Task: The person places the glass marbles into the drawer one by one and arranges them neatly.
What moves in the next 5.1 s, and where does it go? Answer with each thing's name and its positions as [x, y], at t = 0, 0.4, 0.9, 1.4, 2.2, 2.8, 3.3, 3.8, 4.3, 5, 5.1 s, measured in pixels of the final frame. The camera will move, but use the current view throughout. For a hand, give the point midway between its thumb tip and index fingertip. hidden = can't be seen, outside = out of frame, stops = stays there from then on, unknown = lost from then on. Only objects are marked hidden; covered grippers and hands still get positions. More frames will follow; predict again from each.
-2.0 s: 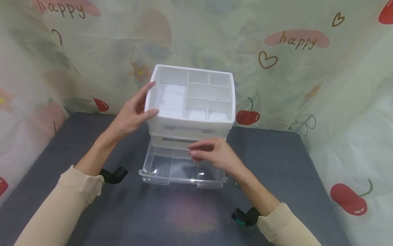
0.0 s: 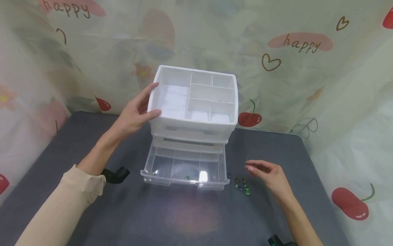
dark clear glass marble: [243, 180] [243, 180] [243, 180] [244, 180] [243, 179] [245, 177] [241, 172] [239, 168] [237, 162] [230, 155] [228, 154]
right hand: [246, 164] [246, 169] [245, 172] [241, 176] [242, 175] [243, 172] [239, 170] [237, 166] [235, 160] [227, 155] [226, 154]

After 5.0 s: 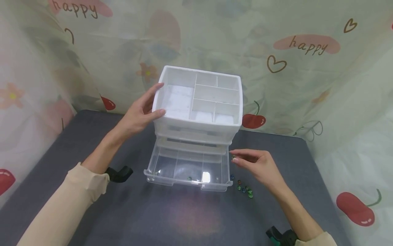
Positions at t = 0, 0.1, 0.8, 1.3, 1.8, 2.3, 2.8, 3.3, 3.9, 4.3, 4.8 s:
dark clear glass marble: [233, 156] [231, 155] [213, 153] [199, 153] [189, 153] [180, 156] [180, 161] [178, 163] [155, 173] stops
right hand: [231, 156] [229, 156] [212, 154] [198, 153] [188, 154] [180, 157] [180, 161] [180, 162] [181, 160] [186, 156] [202, 152]

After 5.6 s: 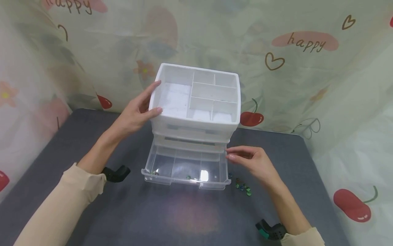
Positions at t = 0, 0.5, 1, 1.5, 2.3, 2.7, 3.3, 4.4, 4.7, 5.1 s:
bright green glass marble: [249, 193] [249, 193] [249, 193] [249, 193] [249, 193] [248, 195] [249, 194] [248, 181] [246, 176] [241, 170]
right hand: [227, 154] [239, 163] [246, 172] [247, 184] [248, 189] [245, 191] [245, 189] [245, 177] [242, 174] [237, 169]

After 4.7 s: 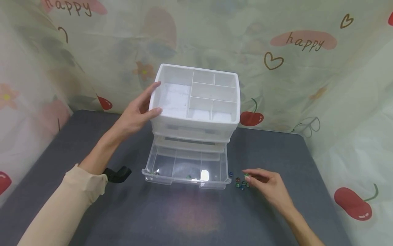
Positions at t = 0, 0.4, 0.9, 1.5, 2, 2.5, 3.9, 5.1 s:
bright green glass marble: [246, 176] [241, 169] [230, 162] [217, 156] [206, 151] [196, 149] [178, 157] [175, 161]
right hand: [243, 173] [237, 168] [228, 162] [215, 156] [207, 152] [197, 150] [182, 156] [181, 160]

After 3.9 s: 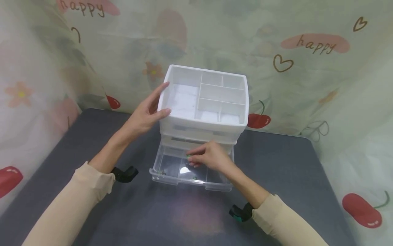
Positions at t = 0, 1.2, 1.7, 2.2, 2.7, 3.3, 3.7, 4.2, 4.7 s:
bright green glass marble: [189, 157] [187, 162] [201, 178] stops
right hand: [188, 157] [188, 160] [189, 156] [195, 151] [208, 149] [225, 152] [237, 155] [247, 162] [251, 171]

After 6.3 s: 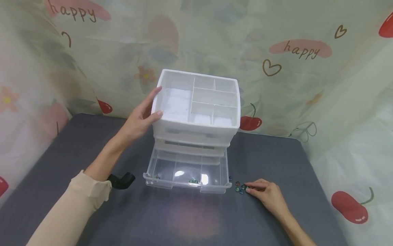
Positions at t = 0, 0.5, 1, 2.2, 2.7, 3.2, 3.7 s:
green glass marble: [247, 188] [248, 185] [247, 178] [231, 159] [218, 156] [201, 156] [191, 155]
right hand: [244, 184] [245, 181] [244, 173] [228, 158] [217, 156] [201, 157] [190, 155]

